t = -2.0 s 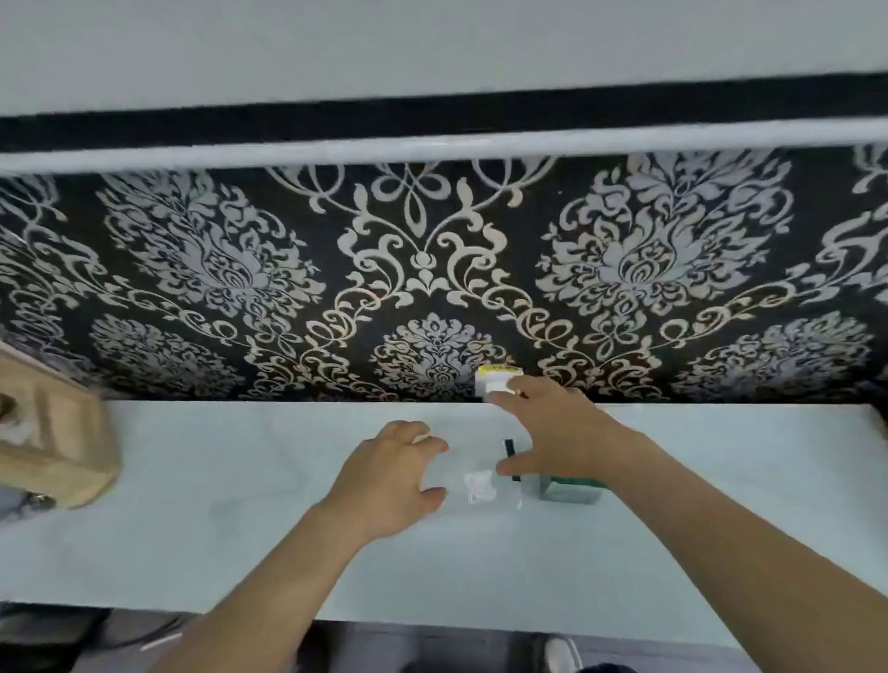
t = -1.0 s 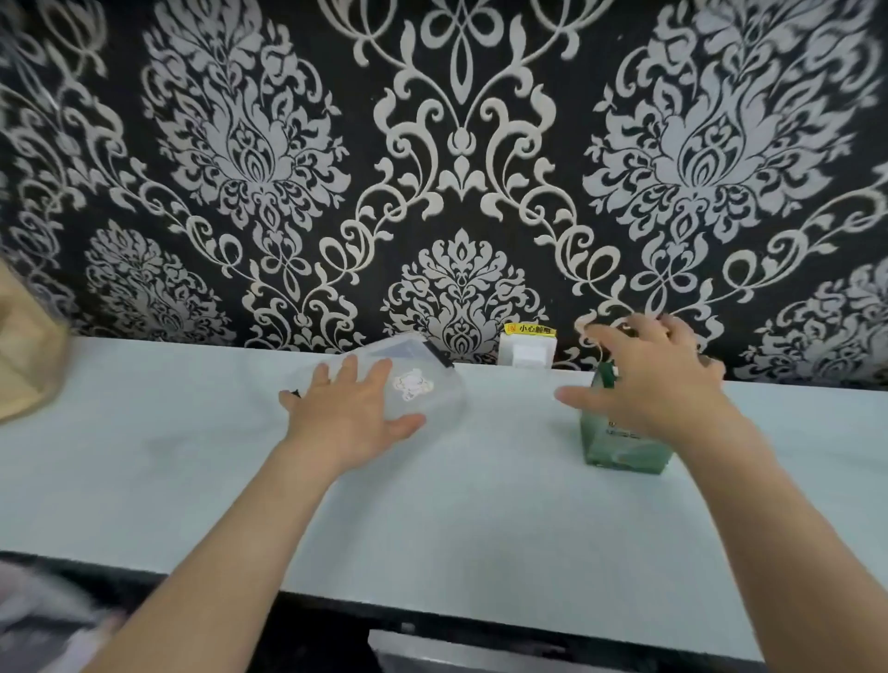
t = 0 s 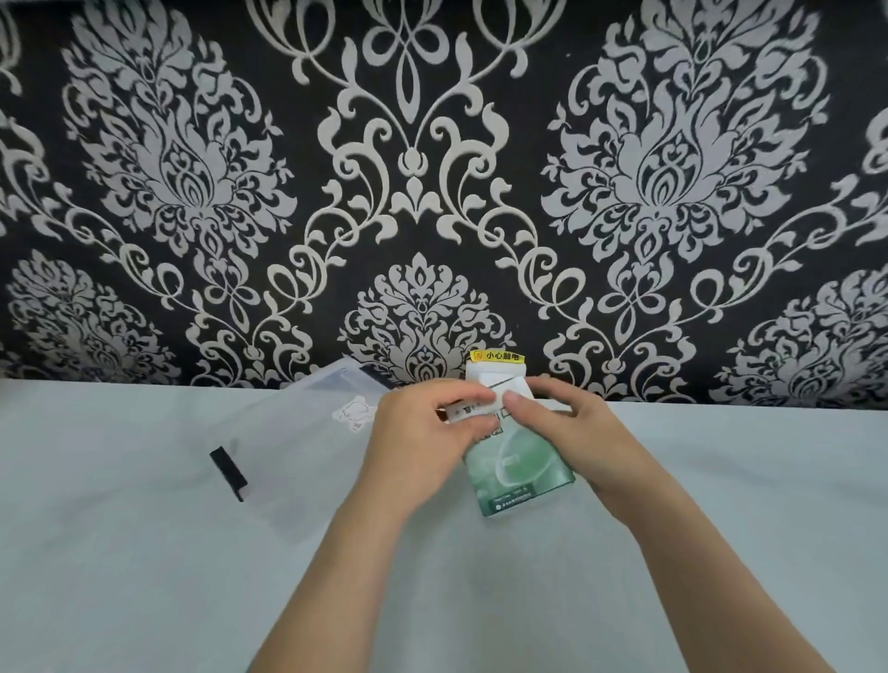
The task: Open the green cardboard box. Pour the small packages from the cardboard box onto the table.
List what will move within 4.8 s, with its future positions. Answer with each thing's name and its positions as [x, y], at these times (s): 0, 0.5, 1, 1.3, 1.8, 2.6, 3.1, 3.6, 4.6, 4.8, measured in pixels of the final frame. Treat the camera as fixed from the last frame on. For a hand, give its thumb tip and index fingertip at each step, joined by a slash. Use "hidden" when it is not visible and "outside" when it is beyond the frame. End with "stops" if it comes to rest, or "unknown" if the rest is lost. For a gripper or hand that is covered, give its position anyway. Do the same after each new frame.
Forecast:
green cardboard bandage box: [511, 455] [508, 474] [515, 469] [520, 469] [522, 472] [536, 455] [542, 474] [546, 472] [575, 413] [571, 413]
pile of small bandage packets: hidden hidden hidden hidden [546, 432] [555, 429] [561, 436] [570, 443] [513, 550] [513, 550]
left hand: [496, 418]/[497, 391] [458, 399]/[469, 411] [504, 458]/[488, 397] [473, 398]/[486, 406] [475, 380]/[441, 377] [484, 417]/[490, 374] [529, 435]/[537, 436] [521, 444]/[522, 452] [545, 430]/[549, 438] [535, 427]/[534, 424]
right hand: [503, 401]/[500, 389] [497, 422]/[498, 392] [513, 447]/[502, 386] [521, 463]/[504, 386] [553, 402]/[553, 389] [581, 407]/[569, 386] [558, 412]/[544, 376] [554, 503]/[535, 382] [581, 435]/[553, 331] [564, 438]/[547, 333]

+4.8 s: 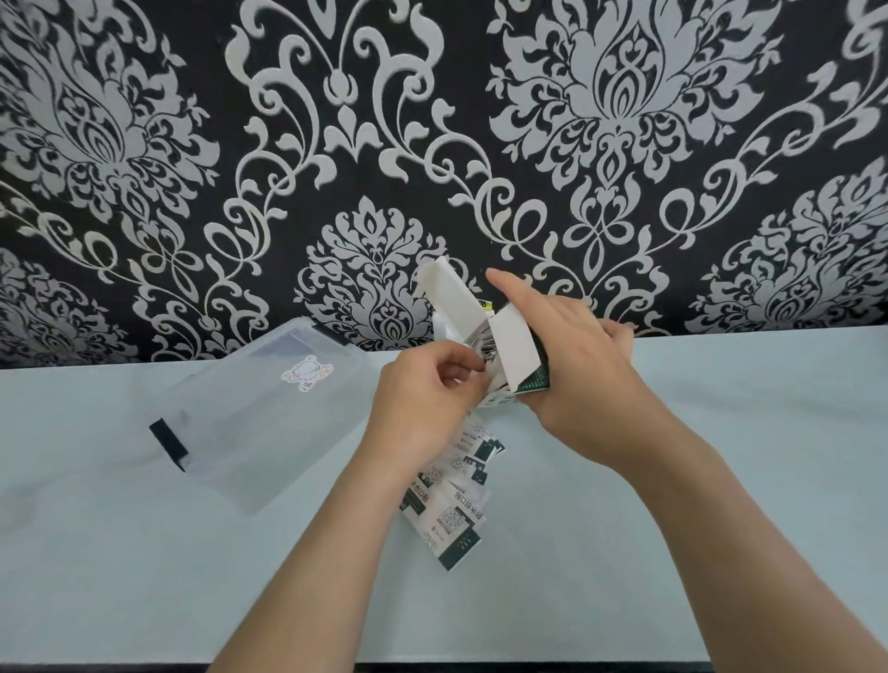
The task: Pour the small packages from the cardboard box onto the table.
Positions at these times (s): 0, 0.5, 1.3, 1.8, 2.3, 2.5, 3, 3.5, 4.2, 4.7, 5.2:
green cardboard bandage box: [530, 352] [554, 344] [556, 335] [514, 343] [507, 354] [516, 352] [535, 349] [529, 364] [537, 377] [570, 352] [507, 342]
left hand: [492, 370]/[490, 367] [442, 368]/[460, 345] [470, 378]/[475, 333] [466, 352]/[476, 343] [476, 371]/[468, 358] [437, 388]/[449, 374] [459, 397]/[441, 388] [413, 411]/[440, 391] [463, 411]/[498, 341] [375, 422]/[457, 404] [448, 374]/[451, 348]
right hand: [522, 379]/[491, 265] [543, 376]/[533, 257] [539, 370]/[535, 252] [494, 373]/[488, 263] [515, 384]/[485, 311] [515, 383]/[496, 311] [535, 378]/[520, 307] [551, 390]/[528, 316] [555, 420]/[535, 329] [586, 392]/[575, 312] [550, 379]/[513, 323]

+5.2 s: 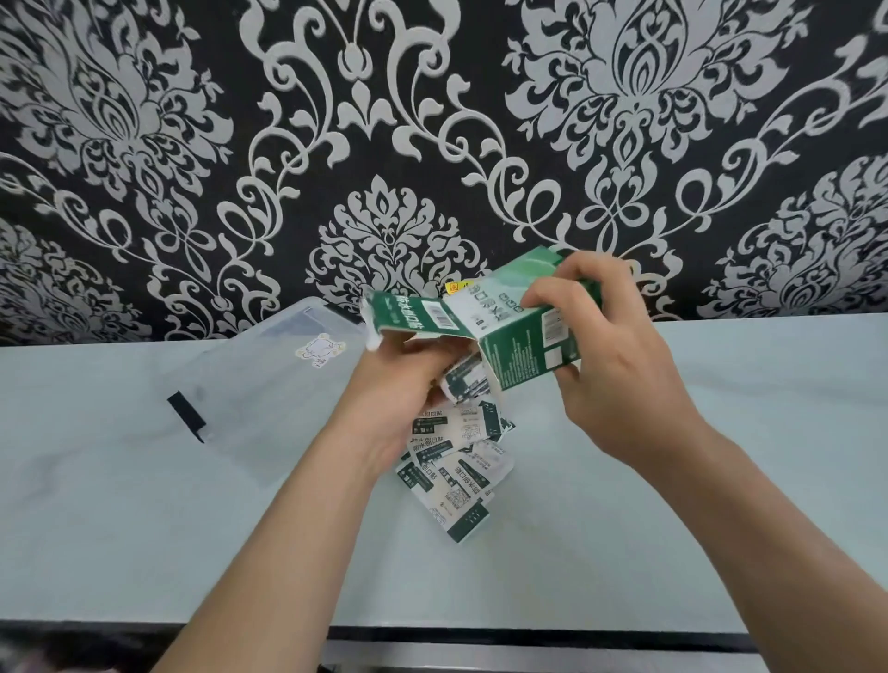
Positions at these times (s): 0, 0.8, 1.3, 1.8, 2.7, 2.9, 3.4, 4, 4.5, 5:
green cardboard bandage box: [520, 319] [524, 387] [562, 364] [610, 332] [494, 340] [502, 328] [514, 336] [600, 293] [519, 330] [513, 333]
left hand: [461, 351]/[464, 324] [465, 439]/[474, 381] [454, 394]/[459, 337] [479, 444]/[481, 382] [445, 384]/[449, 360] [437, 363]/[433, 332] [444, 393]/[452, 340] [421, 370]/[444, 343] [486, 374]/[502, 355] [438, 387]/[452, 363]
right hand: [563, 357]/[528, 299] [538, 456]/[520, 343] [566, 420]/[551, 317] [600, 391]/[603, 282] [507, 391]/[491, 261] [517, 378]/[505, 251] [544, 357]/[529, 270] [592, 352]/[618, 247] [531, 375]/[508, 269] [512, 325]/[553, 206]

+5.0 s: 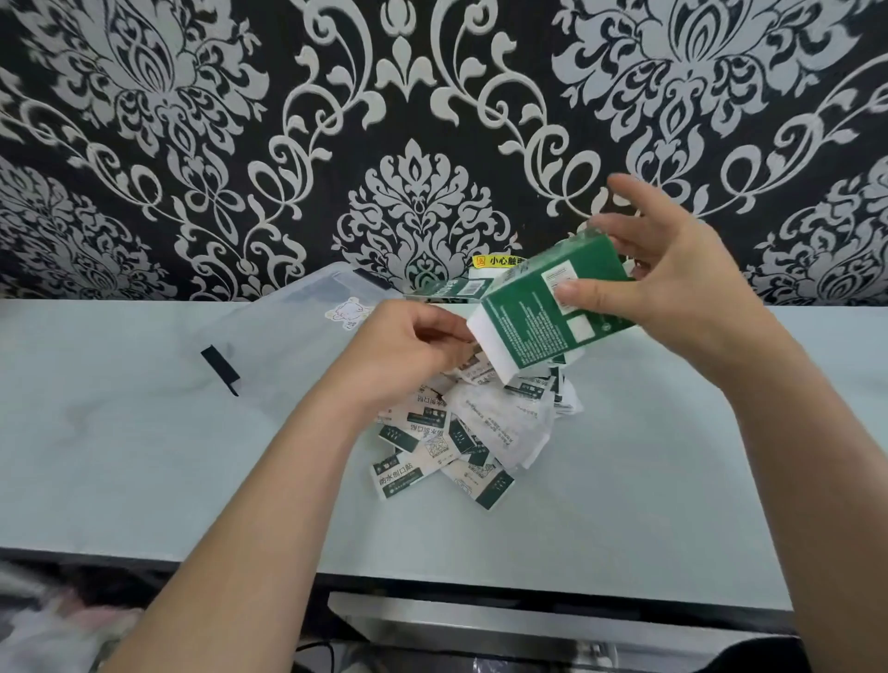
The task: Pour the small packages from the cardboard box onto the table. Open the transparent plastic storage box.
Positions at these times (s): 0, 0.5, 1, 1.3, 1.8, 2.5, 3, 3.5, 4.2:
green cardboard bandage box: [552, 303] [488, 273] [511, 259] [492, 252] [482, 242] [656, 350] [680, 325] [678, 344] [721, 342]
left hand: [470, 355]/[485, 331] [463, 330]/[468, 301] [415, 250]/[459, 281] [448, 286]/[469, 282] [441, 262]/[444, 231] [656, 360]/[738, 299] [725, 354]/[793, 318] [539, 322]/[570, 302] [448, 434]/[496, 374]
right hand: [556, 292]/[601, 173] [469, 260]/[501, 150] [489, 236]/[516, 151] [461, 184]/[493, 109] [522, 263]/[540, 135] [684, 347]/[669, 201] [775, 233]/[720, 228] [731, 314]/[698, 300] [509, 385]/[487, 346]

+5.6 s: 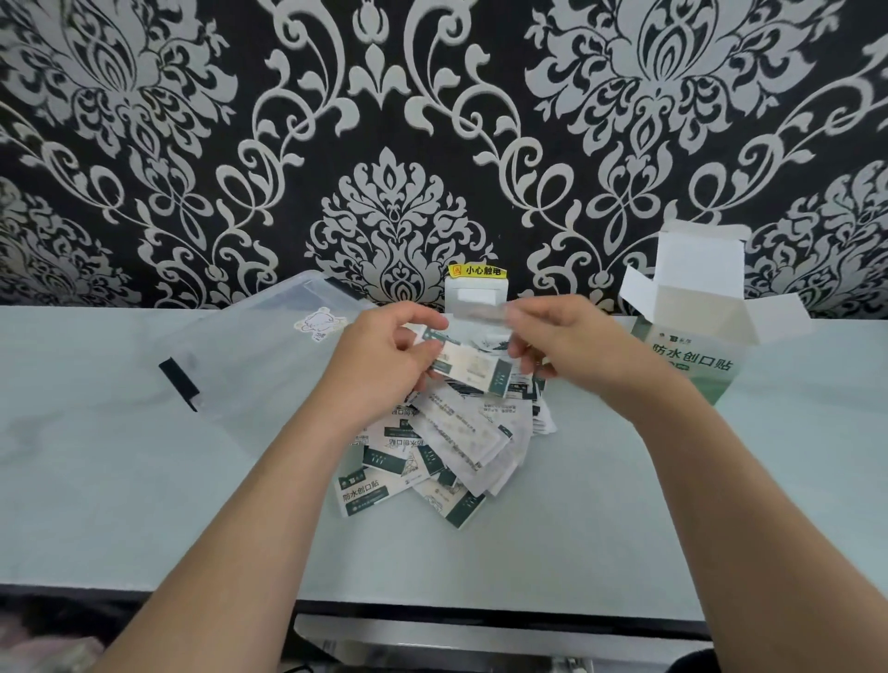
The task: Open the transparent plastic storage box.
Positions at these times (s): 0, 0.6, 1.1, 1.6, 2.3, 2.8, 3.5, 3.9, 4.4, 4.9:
transparent plastic storage box: [269, 366] [269, 366] [290, 361] [271, 363] [267, 379] [267, 370] [268, 384] [265, 381] [284, 375] [287, 363]
transparent lid with sticker: [265, 343] [265, 343] [279, 340] [264, 338] [268, 351] [269, 338] [267, 356] [269, 351] [264, 317] [129, 383]
small bunch of bandage packets: [468, 361] [470, 377] [402, 319] [353, 288] [352, 303] [352, 313] [351, 322] [348, 322] [364, 320] [367, 321]
left hand: [435, 341]/[450, 323] [447, 356]/[459, 336] [229, 333]/[225, 301] [152, 351]/[157, 314] [144, 345]/[157, 369] [139, 317]/[129, 313] [168, 345]/[149, 373] [158, 336]/[139, 304] [150, 301]/[100, 253] [78, 407]/[115, 384]
right hand: [506, 311]/[485, 329] [469, 392]/[462, 368] [406, 310]/[405, 318] [392, 310]/[359, 293] [358, 299]/[365, 334] [363, 323]/[369, 340] [351, 331]/[370, 339] [353, 328]/[374, 337] [347, 329]/[365, 348] [377, 320]/[386, 346]

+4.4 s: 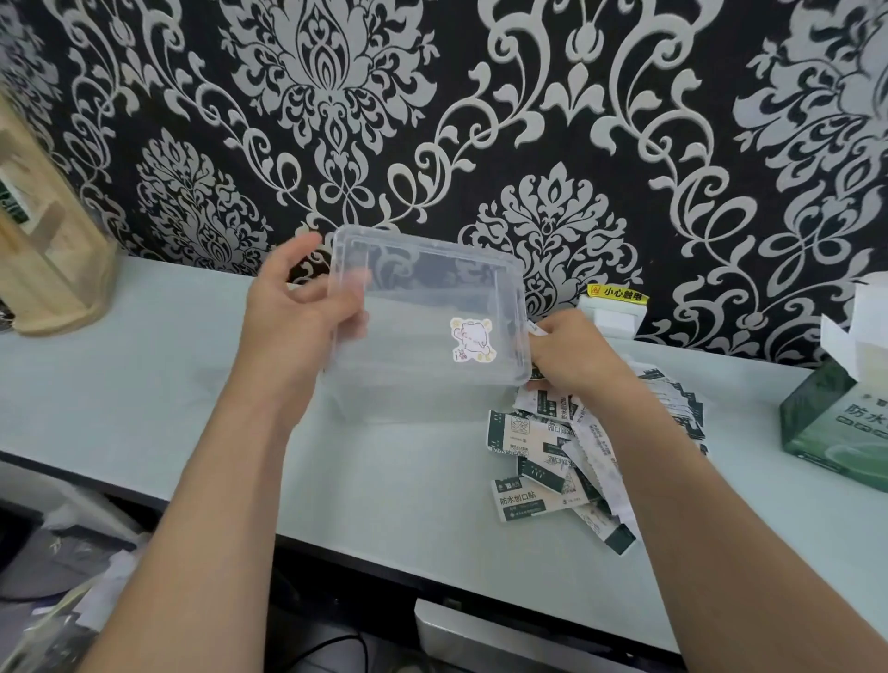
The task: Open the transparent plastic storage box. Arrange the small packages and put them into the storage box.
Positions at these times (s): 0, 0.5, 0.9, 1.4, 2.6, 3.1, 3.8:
transparent lid with sticker: [427, 311] [288, 351] [257, 355] stops
small bunch of bandage packets: [537, 330] [540, 331] [552, 297] [441, 295] [373, 384] [375, 394] [381, 396]
left hand: [360, 285]/[323, 236] [264, 367]/[289, 351] [356, 339]/[372, 315] [426, 300]/[428, 269] [349, 325]/[343, 303] [342, 319]/[336, 296] [625, 490]/[616, 415]
right hand: [503, 334]/[517, 356] [532, 330]/[540, 357] [546, 300]/[555, 334] [427, 321]/[418, 275] [376, 378]/[390, 361] [393, 363]/[393, 355] [605, 465]/[609, 405]

